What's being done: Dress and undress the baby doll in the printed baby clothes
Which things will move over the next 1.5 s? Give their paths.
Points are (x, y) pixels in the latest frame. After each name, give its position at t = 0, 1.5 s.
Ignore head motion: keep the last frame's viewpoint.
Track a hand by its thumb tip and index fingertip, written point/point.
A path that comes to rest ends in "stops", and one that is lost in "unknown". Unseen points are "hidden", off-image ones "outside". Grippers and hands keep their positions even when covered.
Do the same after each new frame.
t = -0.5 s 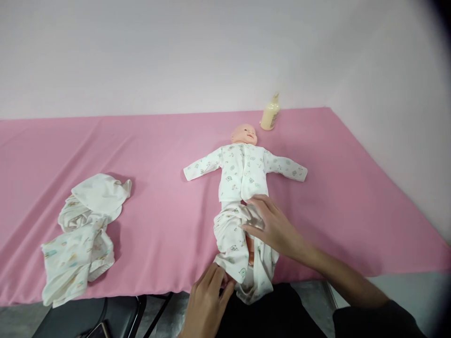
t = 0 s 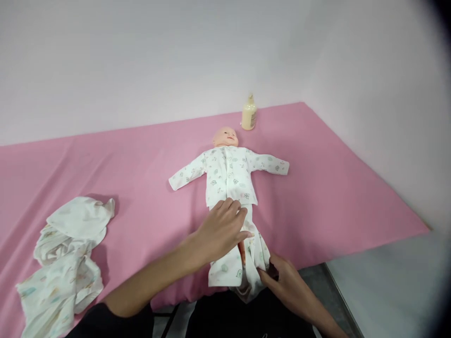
white printed baby pants: (240, 255) (246, 247)
left hand: (251, 233)/(244, 219) (244, 220)/(248, 209)
right hand: (260, 268)/(261, 273) (289, 316)/(270, 294)

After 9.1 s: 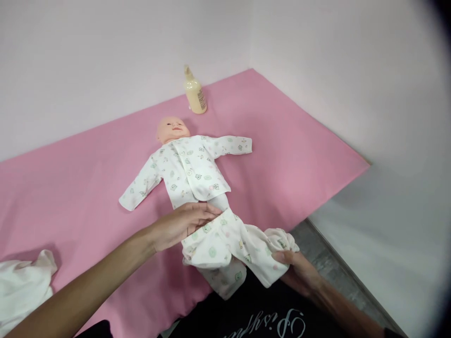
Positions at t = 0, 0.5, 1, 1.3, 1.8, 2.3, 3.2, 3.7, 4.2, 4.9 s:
white printed baby pants: (233, 248) (240, 261) (244, 261) (247, 254) (237, 261) (237, 260) (243, 251) (242, 245) (249, 248) (246, 244)
left hand: (217, 213)/(224, 215) (245, 229)/(242, 239) (243, 244)/(239, 257) (243, 253)/(243, 254) (219, 237)/(234, 229) (232, 223)/(237, 224) (233, 216)/(245, 214) (232, 213)/(252, 206) (251, 244)/(243, 231) (236, 238)/(242, 216)
right hand: (273, 256)/(264, 237) (254, 259)/(244, 256) (259, 239)/(245, 234) (260, 234)/(246, 230) (252, 238)/(243, 231) (261, 244)/(256, 230) (273, 240)/(269, 219) (258, 235)/(256, 216) (258, 228)/(248, 217) (263, 226)/(248, 215)

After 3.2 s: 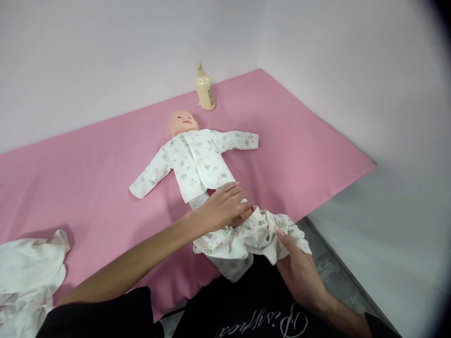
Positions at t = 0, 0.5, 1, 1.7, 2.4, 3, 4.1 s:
white printed baby pants: (247, 240) (246, 235) (253, 237) (250, 233) (233, 227) (229, 228) (223, 221)
left hand: (238, 207)/(250, 206) (237, 204)/(256, 199) (256, 231)/(248, 221) (241, 226)/(247, 206) (223, 194)/(230, 181) (189, 232)/(192, 217) (185, 211)/(187, 205)
right hand: (277, 228)/(273, 211) (263, 223)/(260, 207) (263, 217)/(253, 207) (268, 215)/(253, 206) (259, 235)/(251, 225) (259, 194)/(254, 188) (235, 181)/(229, 183)

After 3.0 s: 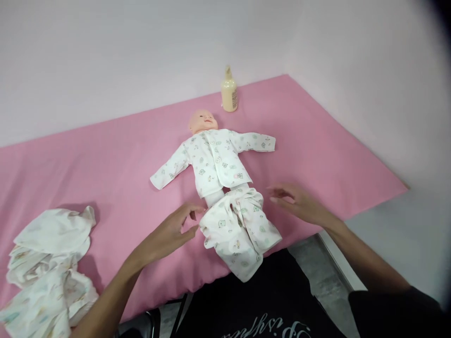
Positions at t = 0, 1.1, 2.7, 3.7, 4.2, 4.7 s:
white printed baby pants: (240, 229) (234, 221) (234, 226) (228, 218) (225, 221) (225, 221)
white printed baby shirt: (216, 161) (216, 161) (216, 161) (209, 149) (213, 158) (208, 151)
left hand: (202, 226)/(205, 212) (199, 205)/(201, 200) (186, 149)/(203, 153) (189, 144)/(195, 143) (193, 166)/(199, 162) (190, 148)/(191, 153)
right hand: (274, 200)/(268, 193) (250, 183)/(244, 185) (212, 198)/(223, 192) (208, 160)/(209, 162) (196, 189)/(195, 192) (192, 166)/(199, 171)

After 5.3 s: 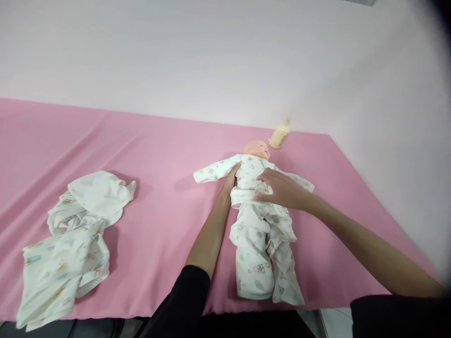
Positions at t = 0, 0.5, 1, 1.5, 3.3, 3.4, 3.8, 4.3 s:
white printed baby pants: (265, 250) (265, 250) (265, 250) (265, 250) (262, 244) (263, 240) (262, 238) (262, 235)
right hand: (256, 194)/(258, 183) (253, 168)/(259, 178) (266, 186)/(273, 176) (289, 180)/(288, 184) (234, 185)/(232, 184) (235, 180)/(234, 181) (239, 176)/(236, 173) (284, 207)/(283, 206)

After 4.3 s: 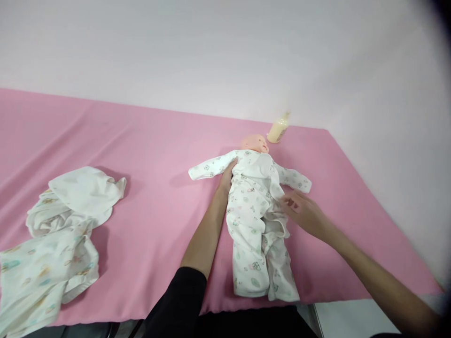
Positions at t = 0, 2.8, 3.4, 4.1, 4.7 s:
white printed baby pants: (259, 233) (254, 235) (255, 241) stops
left hand: (237, 159)/(245, 160) (240, 155)/(253, 167) (244, 173)/(238, 174) (221, 176)/(223, 178) (232, 180)/(230, 184)
right hand: (282, 205)/(281, 204) (289, 179)/(285, 179) (281, 180)/(286, 172) (247, 186)/(241, 188) (237, 182)/(238, 181)

